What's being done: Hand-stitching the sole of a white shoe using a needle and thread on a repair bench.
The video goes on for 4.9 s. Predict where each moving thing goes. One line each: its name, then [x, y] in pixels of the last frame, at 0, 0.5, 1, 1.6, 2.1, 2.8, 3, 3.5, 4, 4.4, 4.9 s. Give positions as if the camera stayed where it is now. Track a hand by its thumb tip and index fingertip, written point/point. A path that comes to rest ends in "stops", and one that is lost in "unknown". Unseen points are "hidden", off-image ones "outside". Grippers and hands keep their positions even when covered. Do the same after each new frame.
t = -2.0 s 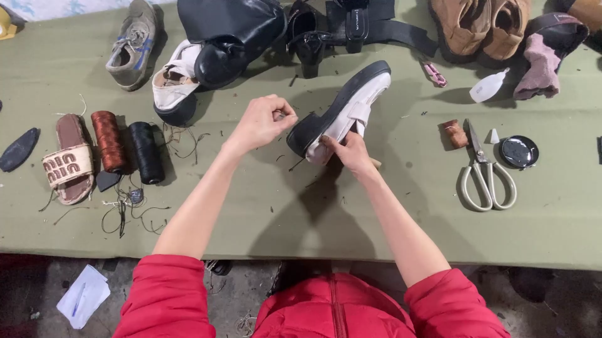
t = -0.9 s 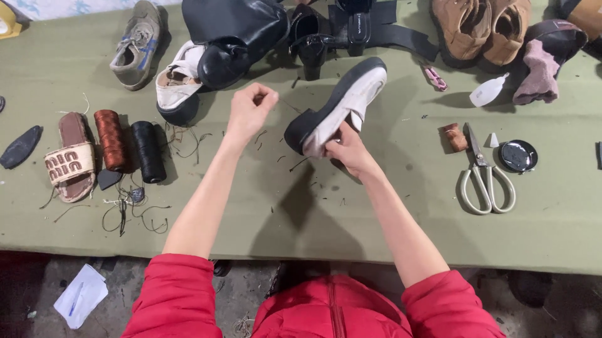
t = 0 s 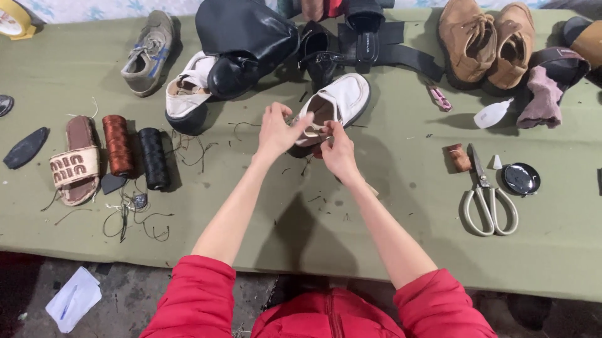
white loafer with black sole: [332, 111] [344, 114] [348, 122] [349, 120] [348, 124] [348, 124] [347, 122] [346, 123] [342, 112] [330, 110] [336, 111]
black stitching thread: [306, 165] [306, 165] [304, 130] [268, 147] [310, 133] [299, 147] [298, 159] [296, 176] [308, 149] [318, 129] [319, 131]
left hand: [316, 118]/[290, 116] [317, 160]/[312, 156] [306, 133]/[309, 128] [305, 129]/[304, 132] [306, 133]/[302, 145] [296, 144]/[292, 152] [294, 157]/[290, 165] [287, 185]/[283, 192] [332, 152]/[304, 130] [291, 134]/[289, 121] [306, 124]/[297, 115]
right hand: [326, 145]/[324, 125] [331, 141]/[337, 136] [339, 151]/[338, 151] [341, 144]/[340, 152] [347, 150]/[350, 146] [343, 153]/[351, 155] [341, 152]/[351, 154] [340, 148]/[353, 152] [328, 135]/[337, 141] [327, 139]/[322, 134] [329, 144]/[322, 144]

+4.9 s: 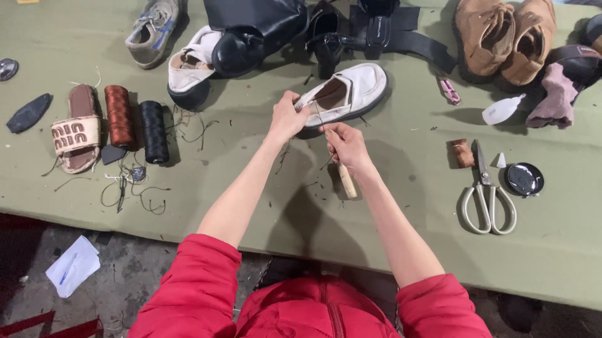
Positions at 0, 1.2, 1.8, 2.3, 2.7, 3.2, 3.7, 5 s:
white loafer with black sole: [340, 98] [361, 131] [359, 140] [360, 142] stops
black stitching thread: [320, 116] [328, 184] [306, 149] [309, 137] [317, 121] [300, 135] [269, 143] [268, 139]
left hand: [308, 109]/[300, 99] [308, 168]/[309, 122] [305, 147]/[303, 150] [305, 139]/[303, 145] [310, 107]/[301, 117] [298, 141]/[300, 130] [317, 140]/[316, 142] [317, 139]/[314, 137]
right hand: [329, 131]/[322, 131] [330, 139]/[335, 113] [333, 152]/[338, 129] [332, 152]/[338, 130] [325, 148]/[335, 128] [332, 137]/[334, 126] stops

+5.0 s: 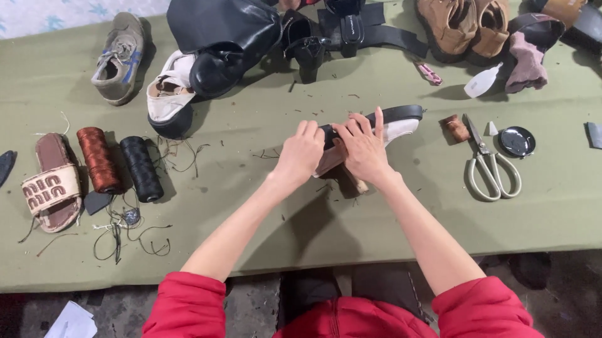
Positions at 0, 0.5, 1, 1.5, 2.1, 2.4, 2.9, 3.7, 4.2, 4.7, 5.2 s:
black stitching thread: [267, 154] [318, 138] [318, 135] [321, 132] [322, 133] [318, 134] [312, 133] [318, 135] [312, 145] [277, 144] [286, 151]
left hand: [317, 144]/[314, 142] [317, 138]/[315, 139] [314, 133]/[316, 132] [316, 132]/[316, 129] [317, 128]/[316, 126] [314, 131]/[310, 136] [298, 133]/[286, 143] [309, 133]/[307, 134] [298, 146]/[297, 149] [249, 152]/[248, 151] [279, 150]/[283, 140]
right hand: [335, 140]/[336, 128] [331, 139]/[332, 127] [322, 141]/[325, 131] [365, 131]/[353, 129] [335, 154]/[334, 146] [322, 142]/[320, 135] [324, 139]/[321, 134] [325, 144]/[323, 130] [326, 144]/[326, 127] stops

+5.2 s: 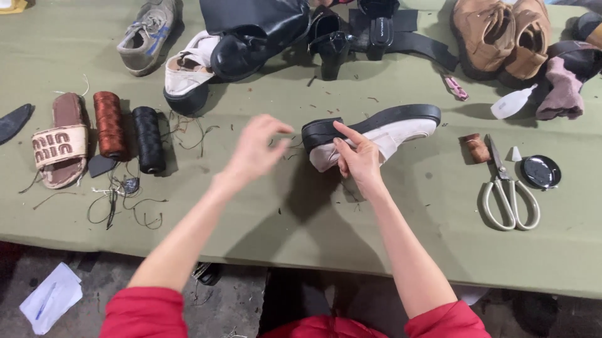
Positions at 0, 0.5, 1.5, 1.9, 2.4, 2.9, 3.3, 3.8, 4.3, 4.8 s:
black stitching thread: [293, 144] [332, 138] [335, 136] [336, 142] [330, 143] [296, 147] [305, 147] [338, 142] stops
left hand: [285, 140]/[292, 131] [318, 133]/[318, 133] [319, 135]/[324, 133] [317, 141]/[323, 140] [310, 133]/[311, 131] [275, 154]/[279, 155] [295, 151]/[302, 141] [325, 134]/[321, 134] [322, 131]/[322, 133] [318, 136]/[322, 136]

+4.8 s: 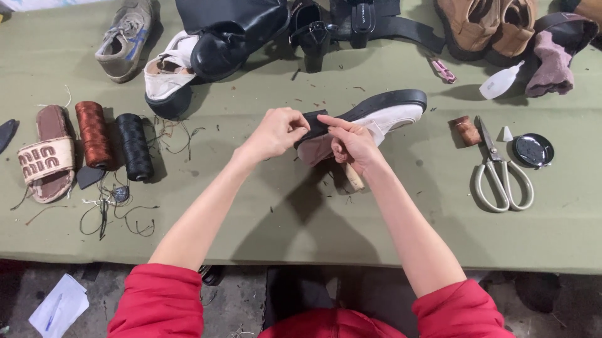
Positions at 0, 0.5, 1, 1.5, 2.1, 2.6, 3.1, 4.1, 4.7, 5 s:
white loafer with black sole: [360, 125] [360, 125] [359, 124] [357, 124] [357, 115] [354, 101] [353, 100] [355, 104] [360, 132] [362, 130]
wooden-handled stitching awl: [354, 177] [354, 177] [354, 177] [354, 177] [352, 159] [349, 142] [330, 128] [329, 136] [336, 168] [335, 165]
black stitching thread: [318, 132] [316, 135] [318, 135] [336, 175] stops
left hand: [303, 130]/[307, 130] [296, 129]/[307, 127] [300, 142]/[309, 134] [319, 153]/[308, 130] [306, 139]/[303, 118] [302, 113]/[302, 101] [300, 109]/[301, 99] [300, 122]/[300, 105] [309, 141]/[305, 129] [309, 138]/[306, 126]
right hand: [330, 128]/[322, 115] [330, 128]/[323, 115] [331, 127]/[323, 114] [337, 133]/[325, 124] [349, 164]/[348, 148] [350, 150]/[345, 135] [329, 133]/[326, 115] [324, 137]/[327, 128] [327, 169]/[338, 161] [325, 166]/[336, 159]

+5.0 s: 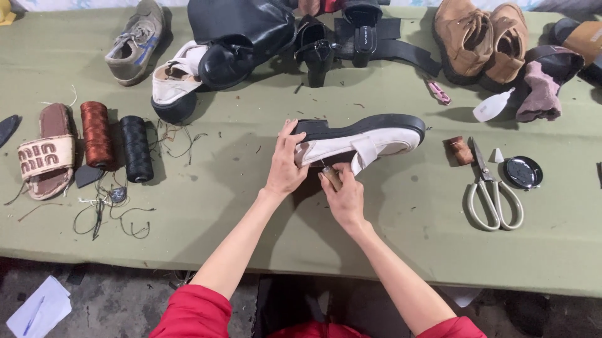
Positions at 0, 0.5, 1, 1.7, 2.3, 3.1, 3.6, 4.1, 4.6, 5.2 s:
white loafer with black sole: [358, 144] [350, 139] [342, 139] [340, 135] [342, 132] [342, 134] [349, 137] [354, 152] stops
wooden-handled stitching awl: [331, 177] [328, 168] [315, 149] [317, 148] [314, 150] [313, 150] [323, 172] [324, 189] stops
left hand: [307, 149]/[305, 137] [300, 152]/[299, 134] [302, 141]/[292, 137] [297, 142]/[291, 141] [294, 144]/[292, 139] [298, 147]/[293, 140] [303, 152]/[297, 140] [311, 187]/[298, 156] [294, 157]/[294, 158] [292, 157]/[296, 158]
right hand: [322, 177]/[332, 171] [322, 168]/[333, 162] [316, 152]/[325, 143] [318, 150]/[326, 150] [320, 157]/[321, 151] [307, 139]/[312, 154] [319, 175]/[328, 164] [318, 192]/[331, 177] [318, 196]/[327, 181] [315, 193]/[326, 182]

